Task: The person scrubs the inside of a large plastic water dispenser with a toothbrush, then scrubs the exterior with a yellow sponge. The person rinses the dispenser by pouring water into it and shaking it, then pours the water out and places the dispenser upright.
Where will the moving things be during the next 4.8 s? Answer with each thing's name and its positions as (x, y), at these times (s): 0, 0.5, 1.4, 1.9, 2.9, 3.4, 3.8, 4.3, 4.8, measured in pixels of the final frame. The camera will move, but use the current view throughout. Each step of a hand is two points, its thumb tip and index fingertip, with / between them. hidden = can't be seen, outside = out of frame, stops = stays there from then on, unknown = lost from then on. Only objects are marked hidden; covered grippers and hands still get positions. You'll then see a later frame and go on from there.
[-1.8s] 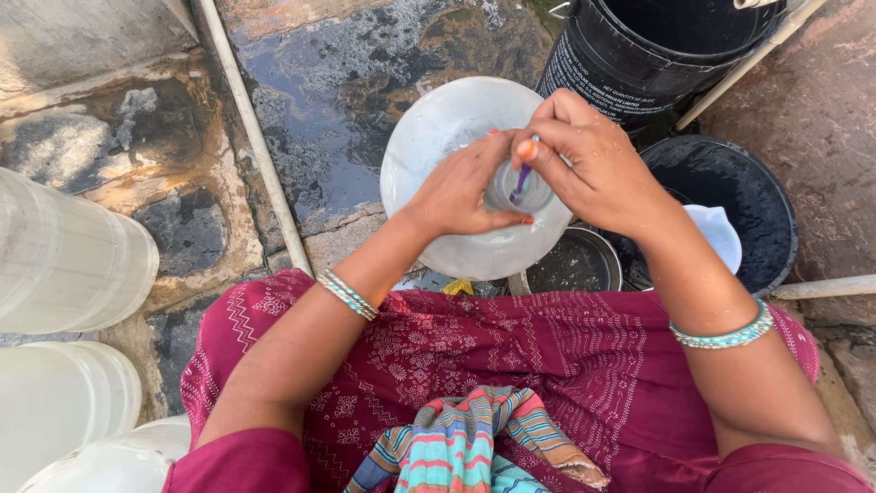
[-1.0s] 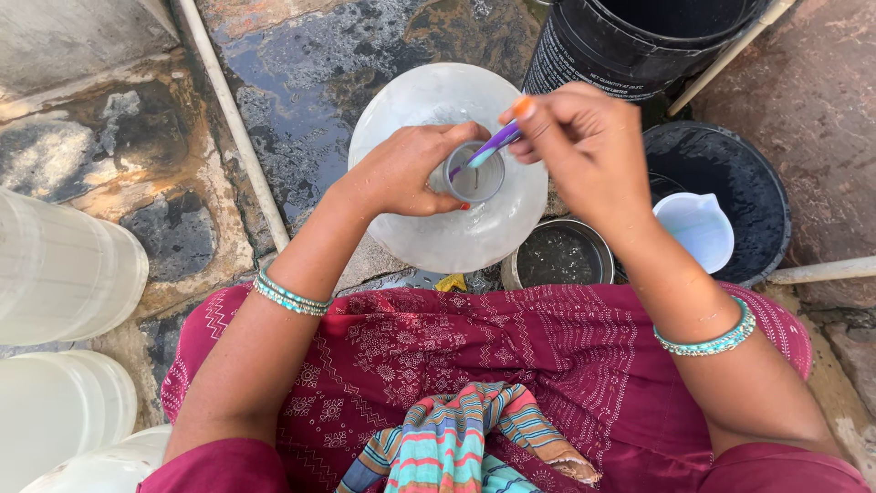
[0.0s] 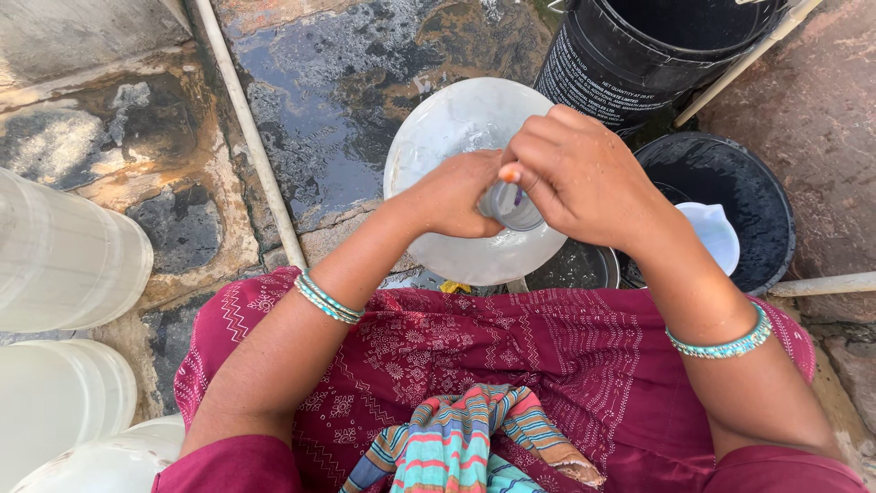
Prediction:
large translucent plastic water jug: (478, 182) (454, 157) (453, 166) (456, 165) (456, 165) (451, 160) (452, 165) stops
purple and teal toothbrush: (517, 193) (529, 116) (528, 136) (521, 146) (542, 156) (558, 150) (519, 150) (507, 157) (488, 166)
left hand: (501, 226)/(520, 176) (504, 175)/(491, 107) (500, 185)/(493, 116) (494, 192)/(496, 125) (483, 198)/(500, 134) (500, 192)/(492, 108) (480, 197)/(496, 126) (472, 202)/(507, 136) (508, 185)/(480, 110)
right hand: (509, 176)/(519, 169) (582, 72)/(548, 95) (547, 84)/(534, 106) (534, 114)/(524, 128) (590, 113)/(576, 136) (611, 110)/(595, 130) (556, 109)/(542, 126) (523, 120)/(515, 130) (498, 156)/(498, 153)

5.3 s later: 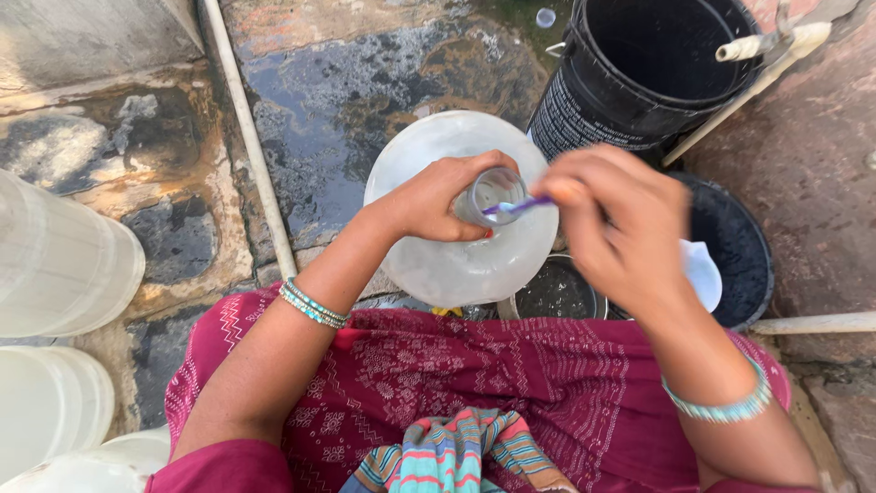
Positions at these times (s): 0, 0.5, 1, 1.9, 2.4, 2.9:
purple and teal toothbrush: (521, 207) (561, 207) (568, 197) (528, 195) (531, 206) (577, 204)
left hand: (485, 238)/(515, 174) (483, 230)/(516, 173) (479, 230)/(516, 174) (524, 227)/(518, 158) (494, 242)/(522, 172) (487, 236)/(514, 172)
right hand: (563, 183)/(554, 191) (623, 189)/(605, 200) (641, 160)/(610, 185) (538, 165)/(536, 172) (572, 178)/(568, 189) (640, 176)/(623, 195)

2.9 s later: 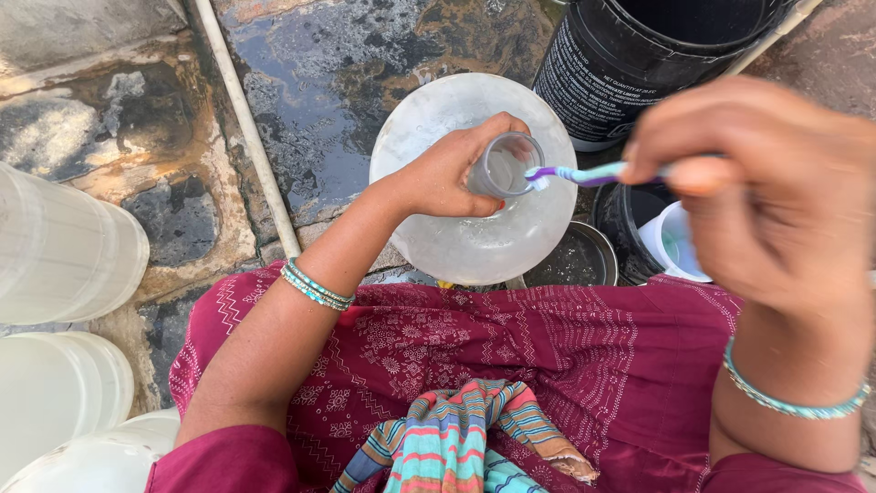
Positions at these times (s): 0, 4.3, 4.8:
purple and teal toothbrush: (595, 174) (557, 276) (557, 276)
yellow sponge: (445, 285) (573, 249) (572, 248)
right hand: (668, 139)/(648, 162) (580, 243)/(573, 233) (578, 248)/(578, 235)

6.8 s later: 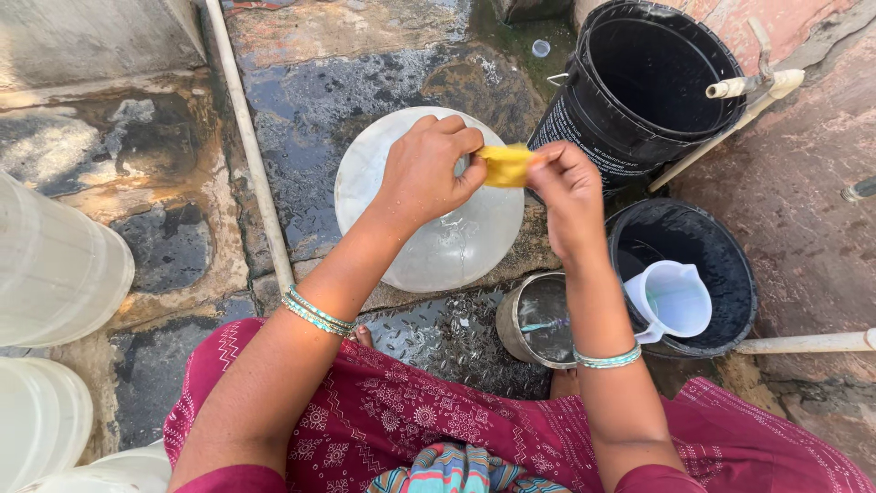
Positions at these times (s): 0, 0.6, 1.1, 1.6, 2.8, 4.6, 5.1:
large translucent plastic water jug: (430, 200) (430, 200) (426, 195) (414, 181) (403, 180) (389, 178) hidden
yellow sponge: (505, 166) (502, 167) (510, 181) (473, 204) (465, 197) (491, 228) (488, 241)
left hand: (479, 164)/(475, 156) (481, 153)/(476, 146) (483, 162)/(474, 153) (449, 145)/(430, 127) (375, 114)/(369, 116) (317, 125)/(318, 115) unknown
right hand: (526, 164)/(530, 162) (506, 188)/(504, 173) (514, 174)/(506, 156) (450, 230)/(445, 205) (453, 231)/(460, 187) (506, 229)/(491, 223) (497, 244)/(482, 240)

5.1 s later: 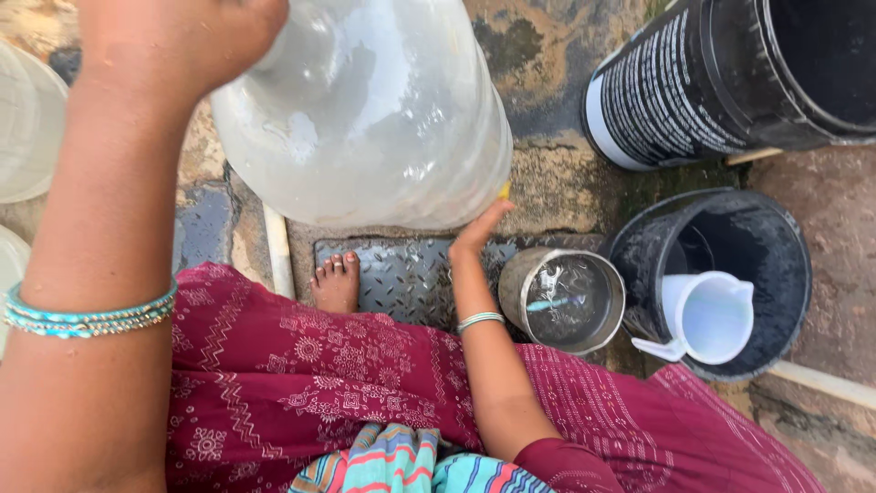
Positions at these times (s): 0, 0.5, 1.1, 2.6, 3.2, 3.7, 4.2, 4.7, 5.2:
large translucent plastic water jug: hidden hidden (372, 135) (378, 121) (384, 113) (379, 119) (368, 134) (368, 157) (380, 143)
yellow sponge: (504, 190) (528, 165) (524, 181) (479, 164) (476, 128) (438, 104) (422, 6) outside (361, 201)
right hand: (512, 202)/(498, 183) (566, 176)/(525, 156) (520, 188)/(527, 164) (463, 233)/(480, 172) (472, 202)/(480, 131) (434, 171)/(442, 82) (421, 47)/(399, 8) (397, 45)/outside (315, 281)/(330, 204)

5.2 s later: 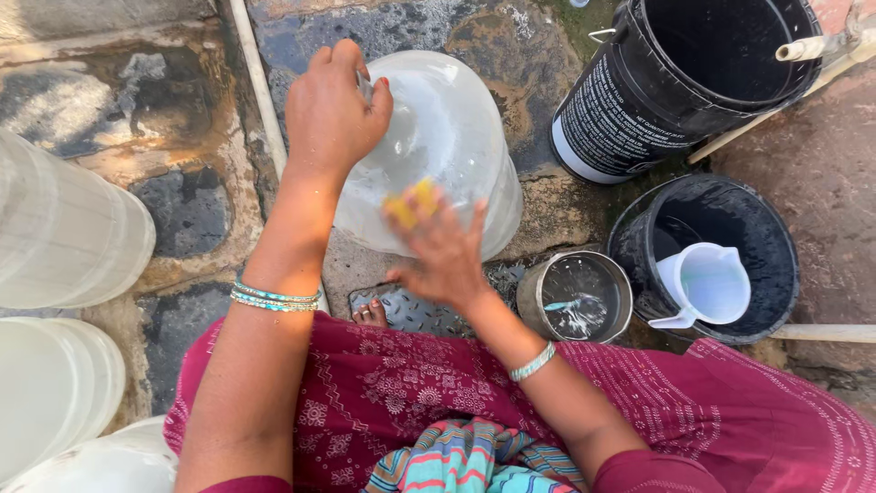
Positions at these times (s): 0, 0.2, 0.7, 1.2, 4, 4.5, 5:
yellow sponge: (412, 204) (450, 196) (449, 221) (458, 215) (455, 162) (488, 182) hidden
left hand: (381, 81)/(355, 72) (370, 74)/(345, 66) (355, 77)/(336, 60) (355, 83)/(343, 70) unknown
right hand: (387, 271)/(391, 209) (412, 264)/(428, 209) (411, 281)/(445, 214) (421, 280)/(456, 210) (462, 225)/(463, 166) (477, 223)/(486, 187) (542, 237)/(510, 228)

